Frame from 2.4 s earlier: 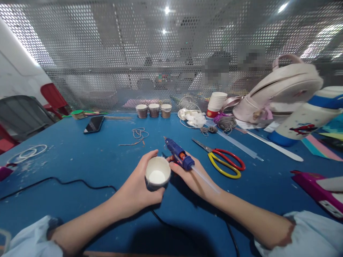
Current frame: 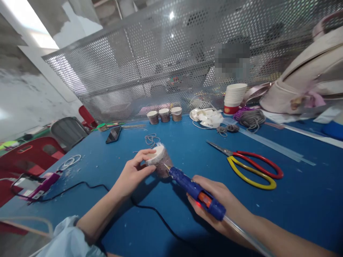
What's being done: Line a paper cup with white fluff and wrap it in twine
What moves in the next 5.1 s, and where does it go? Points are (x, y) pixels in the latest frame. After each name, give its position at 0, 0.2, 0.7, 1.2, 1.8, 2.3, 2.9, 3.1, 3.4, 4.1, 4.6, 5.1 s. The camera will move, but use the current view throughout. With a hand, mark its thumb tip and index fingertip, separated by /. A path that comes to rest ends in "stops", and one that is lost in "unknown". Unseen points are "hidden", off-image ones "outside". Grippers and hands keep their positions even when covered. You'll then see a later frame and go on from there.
twine-wrapped paper cup: (161, 161) (164, 164) (165, 165) (165, 164) (167, 160) (168, 160) stops
blue hot glue gun: (196, 193) (195, 195) (194, 194) (193, 192) (193, 193) (193, 189) (191, 193) (192, 194) (192, 193) (197, 183) (189, 197) (191, 195)
left hand: (155, 165)/(154, 165) (159, 166)/(159, 165) (160, 164)/(163, 167) (157, 160)/(165, 169) (156, 163)/(172, 163) (159, 163)/(168, 170) (161, 164)/(168, 172) (160, 164)/(167, 171) (160, 164)/(166, 173) (161, 167)/(164, 175) stops
right hand: (193, 201)/(193, 200) (192, 205)/(193, 204) (190, 203)/(193, 203) (188, 202)/(189, 200) (189, 199)/(191, 204) (189, 197)/(192, 202) (189, 201)/(190, 203) (189, 203)/(190, 206) (189, 200)/(192, 205) (190, 190)/(202, 201) (189, 204)/(196, 211) (190, 203)/(197, 209)

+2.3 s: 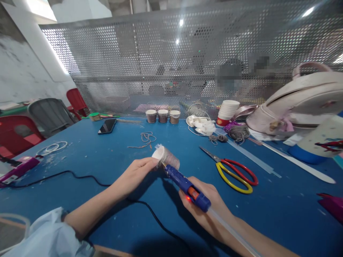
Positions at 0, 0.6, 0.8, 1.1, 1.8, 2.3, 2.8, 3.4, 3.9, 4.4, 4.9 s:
twine-wrapped paper cup: (166, 158) (167, 160) (167, 160) (167, 160) (164, 162) (166, 162) (165, 161) (162, 162) (166, 164) (167, 167) (168, 168)
blue hot glue gun: (186, 187) (185, 191) (185, 191) (185, 191) (191, 182) (183, 193) (184, 192) (194, 159) (190, 161) (187, 163) (187, 163)
left hand: (158, 160)/(164, 167) (160, 161)/(163, 169) (159, 161)/(163, 169) (159, 161)/(162, 170) (159, 163)/(160, 172) (160, 163)/(159, 172) (159, 162)/(160, 172) (164, 173)/(160, 177) (166, 173)/(164, 179) (165, 170)/(163, 178) (169, 175)/(163, 182)
right hand: (182, 193)/(185, 198) (182, 197)/(182, 199) (182, 199)/(183, 202) (182, 196)/(185, 201) (185, 187)/(194, 198) (181, 200)/(188, 206) (182, 199)/(188, 205) (178, 165)/(187, 174) (172, 170)/(179, 174) (172, 172)/(179, 171) (174, 170)/(179, 170)

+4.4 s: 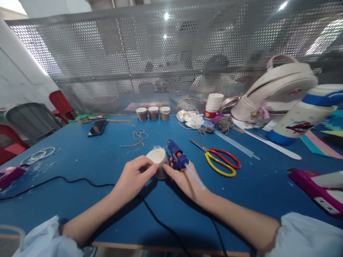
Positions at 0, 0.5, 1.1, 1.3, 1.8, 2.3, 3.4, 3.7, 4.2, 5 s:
blue hot glue gun: (177, 155) (177, 155) (177, 155) (178, 154) (178, 154) (181, 155) (197, 158) stops
left hand: (157, 164)/(155, 172) (160, 168)/(155, 175) (161, 171)/(159, 176) (159, 170)/(158, 172) (162, 170)/(160, 175) (149, 174)/(160, 167) (163, 196)/(172, 181) (170, 196)/(176, 172) (167, 207)/(173, 190) (127, 145)/(128, 158)
right hand: (163, 165)/(170, 163) (164, 163)/(170, 163) (163, 165)/(172, 161) (164, 166)/(173, 162) (165, 169)/(174, 163) (165, 170)/(176, 163) (181, 175)/(190, 165) (182, 174)/(190, 166) (182, 172)/(190, 167) (188, 166)/(190, 164)

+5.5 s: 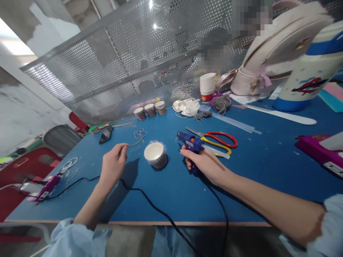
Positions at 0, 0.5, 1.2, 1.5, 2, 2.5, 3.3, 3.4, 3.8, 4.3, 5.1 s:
twine-wrapped paper cup: (156, 155) (156, 154) (156, 149) (157, 149) (160, 150) (160, 150) (162, 150) (163, 151) (163, 151) (161, 151) (157, 152)
blue hot glue gun: (190, 143) (191, 147) (187, 162) (187, 162) (184, 165) (185, 167) (184, 171) (182, 174) (182, 174) (185, 171) (189, 160)
left hand: (127, 148)/(129, 144) (157, 154)/(158, 160) (154, 155)/(157, 157) (155, 155)/(159, 154) (156, 153)/(159, 157) (155, 154)/(158, 159) (154, 151)/(157, 161) (155, 151)/(157, 161) (155, 152)/(158, 160) (155, 152)/(158, 159) (154, 160)/(152, 163)
right hand: (179, 149)/(181, 151) (183, 155)/(181, 156) (180, 167)/(184, 172) (179, 168)/(183, 172) (178, 171)/(184, 176) (181, 172)/(184, 176) (182, 176)/(186, 178) (182, 179)/(186, 179) (183, 178)/(185, 179) (183, 176)/(186, 178) (183, 163)/(186, 169)

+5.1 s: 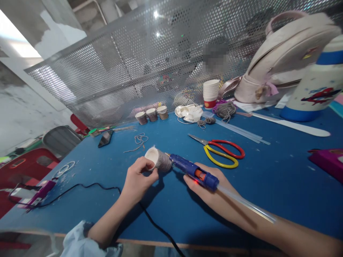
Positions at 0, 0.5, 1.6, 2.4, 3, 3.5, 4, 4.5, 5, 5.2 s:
twine-wrapped paper cup: (159, 160) (159, 159) (161, 157) (162, 158) (161, 162) (161, 163) (162, 166) (163, 168) stops
blue hot glue gun: (193, 172) (194, 165) (190, 183) (189, 184) (190, 182) (192, 179) (194, 176) (198, 166) (190, 157) (189, 156)
left hand: (155, 169)/(152, 172) (157, 166)/(160, 171) (155, 165)/(157, 171) (154, 165)/(156, 172) (155, 165)/(157, 173) (155, 162)/(156, 171) (159, 169)/(157, 176) (167, 180)/(164, 178) (164, 177)/(167, 179) (164, 177)/(167, 179)
right hand: (186, 175)/(190, 182) (185, 169)/(194, 176) (182, 187)/(193, 195) (183, 189)/(194, 197) (183, 187)/(193, 195) (184, 183)/(195, 192) (184, 180)/(189, 187) (188, 171)/(195, 178) (179, 165)/(185, 170) (179, 164)/(185, 169)

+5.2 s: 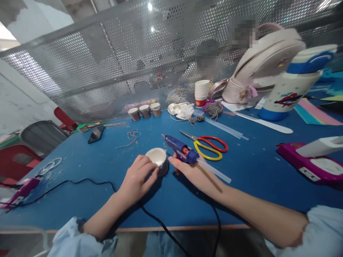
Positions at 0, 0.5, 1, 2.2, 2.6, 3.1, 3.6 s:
blue hot glue gun: (181, 149) (168, 166) (168, 166) (186, 141) (181, 146) (174, 159) (179, 150)
left hand: (157, 169)/(160, 171) (158, 169)/(161, 171) (157, 168)/(159, 169) (158, 155)/(154, 167) (164, 165)/(161, 173) (163, 168)/(166, 172) (163, 166)/(162, 171)
right hand: (171, 156)/(176, 161) (164, 171)/(162, 167) (162, 170)/(160, 166) (175, 148)/(176, 150) (172, 154)/(173, 155) (170, 166)/(167, 162) (167, 160)/(168, 160)

